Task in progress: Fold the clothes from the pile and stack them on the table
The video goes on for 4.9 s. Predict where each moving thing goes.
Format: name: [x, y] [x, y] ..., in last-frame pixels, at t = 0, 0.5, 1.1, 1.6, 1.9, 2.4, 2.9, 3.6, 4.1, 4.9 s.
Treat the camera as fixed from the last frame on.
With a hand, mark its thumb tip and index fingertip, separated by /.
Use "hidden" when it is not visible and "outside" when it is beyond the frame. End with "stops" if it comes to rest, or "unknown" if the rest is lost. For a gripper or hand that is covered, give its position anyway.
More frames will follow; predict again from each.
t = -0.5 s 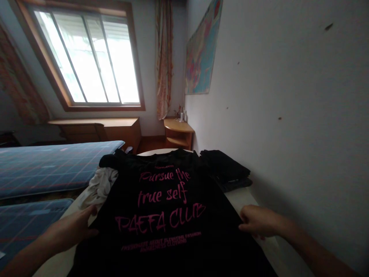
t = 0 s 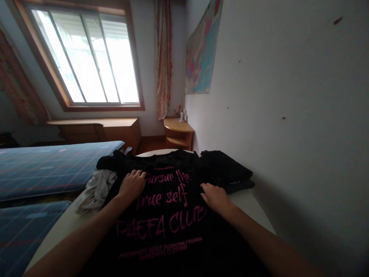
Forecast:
black T-shirt with pink lettering: [166, 215] [169, 208] stops
left hand: [143, 180]/[146, 177] [165, 171]/[162, 169] [165, 172]/[163, 165] [166, 172]/[165, 165] [166, 172]/[165, 165] [166, 172]/[164, 165] [165, 171]/[165, 166] [165, 171]/[166, 166] [166, 171]/[167, 167] [169, 172]/[169, 167]
right hand: [203, 194]/[201, 189] [199, 162]/[202, 156] [206, 149]/[206, 152] [189, 172]/[190, 173] [193, 168]/[195, 159] [185, 163]/[186, 160] [186, 188]/[185, 176] [195, 167]/[193, 167] [187, 158]/[181, 156] [194, 146]/[194, 147]

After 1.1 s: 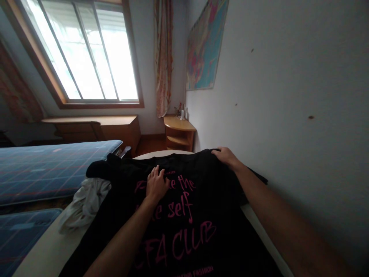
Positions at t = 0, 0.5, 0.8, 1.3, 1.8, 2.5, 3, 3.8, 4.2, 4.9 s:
right hand: [213, 153]/[213, 155] [193, 179]/[194, 180] [197, 174]/[199, 163] [189, 168]/[189, 165] [190, 199]/[189, 183] [200, 173]/[198, 172] [190, 161]/[184, 159] [198, 148]/[197, 148] [200, 157]/[200, 157] [221, 179]/[217, 181]

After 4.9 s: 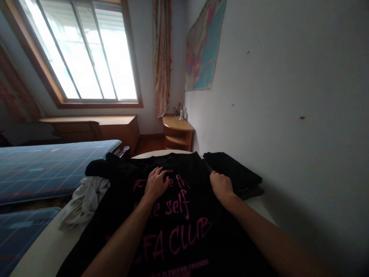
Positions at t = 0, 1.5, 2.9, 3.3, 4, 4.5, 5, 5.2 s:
left hand: [167, 177]/[167, 171] [142, 159]/[143, 162] [181, 169]/[181, 168] [192, 180]/[195, 173] [201, 189]/[202, 186] [206, 192]/[209, 187] [207, 192]/[210, 185] [205, 184]/[206, 174]
right hand: [217, 178]/[214, 179] [186, 173]/[187, 171] [194, 197]/[195, 183] [223, 195]/[224, 197] [211, 189]/[212, 183] [215, 190]/[217, 189] [227, 195]/[227, 200] [220, 193]/[219, 194]

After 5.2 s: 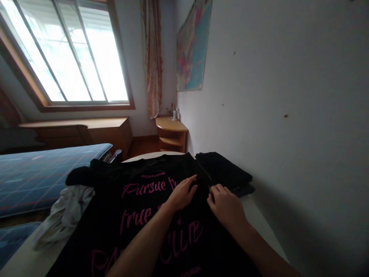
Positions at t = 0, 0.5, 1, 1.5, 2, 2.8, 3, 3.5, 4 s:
black T-shirt with pink lettering: [152, 225] [150, 225] [148, 225] [150, 223] [148, 225] [141, 227] [139, 227] [137, 230] [134, 241]
left hand: [196, 186]/[198, 175] [185, 175]/[184, 168] [174, 177]/[171, 164] [173, 167]/[170, 161] [168, 166]/[168, 154] [163, 171]/[164, 165] [162, 173]/[164, 164] [164, 179]/[165, 173] [169, 203]/[171, 190]
right hand: [212, 194]/[211, 195] [189, 201]/[188, 203] [179, 215]/[177, 207] [182, 229]/[177, 217] [188, 238]/[175, 211] outside/[164, 243] outside/[162, 245] outside outside

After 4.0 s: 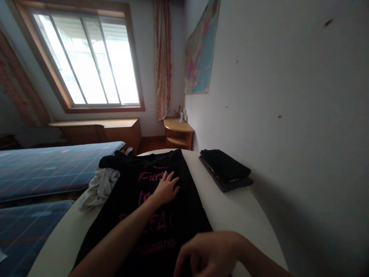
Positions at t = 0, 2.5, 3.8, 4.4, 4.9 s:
black T-shirt with pink lettering: [151, 209] [172, 208] [167, 200] [166, 200] [166, 203]
right hand: [189, 267]/[181, 260] [196, 172]/[193, 167] [177, 158]/[178, 157] [175, 155]/[178, 152] [176, 165]/[181, 158]

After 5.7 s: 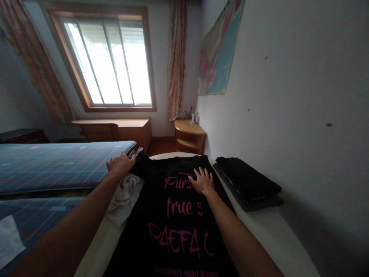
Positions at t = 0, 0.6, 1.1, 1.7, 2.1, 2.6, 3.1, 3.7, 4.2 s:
left hand: [135, 156]/[125, 155] [130, 158]/[128, 149] [135, 161]/[135, 147] [157, 183]/[170, 175] [145, 188]/[150, 176] [147, 186]/[147, 181] [145, 189]/[149, 186] [147, 192]/[152, 191] [148, 192]/[153, 191]
right hand: [189, 176]/[195, 169] [190, 177]/[195, 169] [143, 190]/[148, 178] [175, 165]/[174, 163] [171, 173]/[171, 168] [160, 184]/[162, 177] [154, 191]/[156, 190] [157, 164]/[159, 159] [157, 158]/[156, 159]

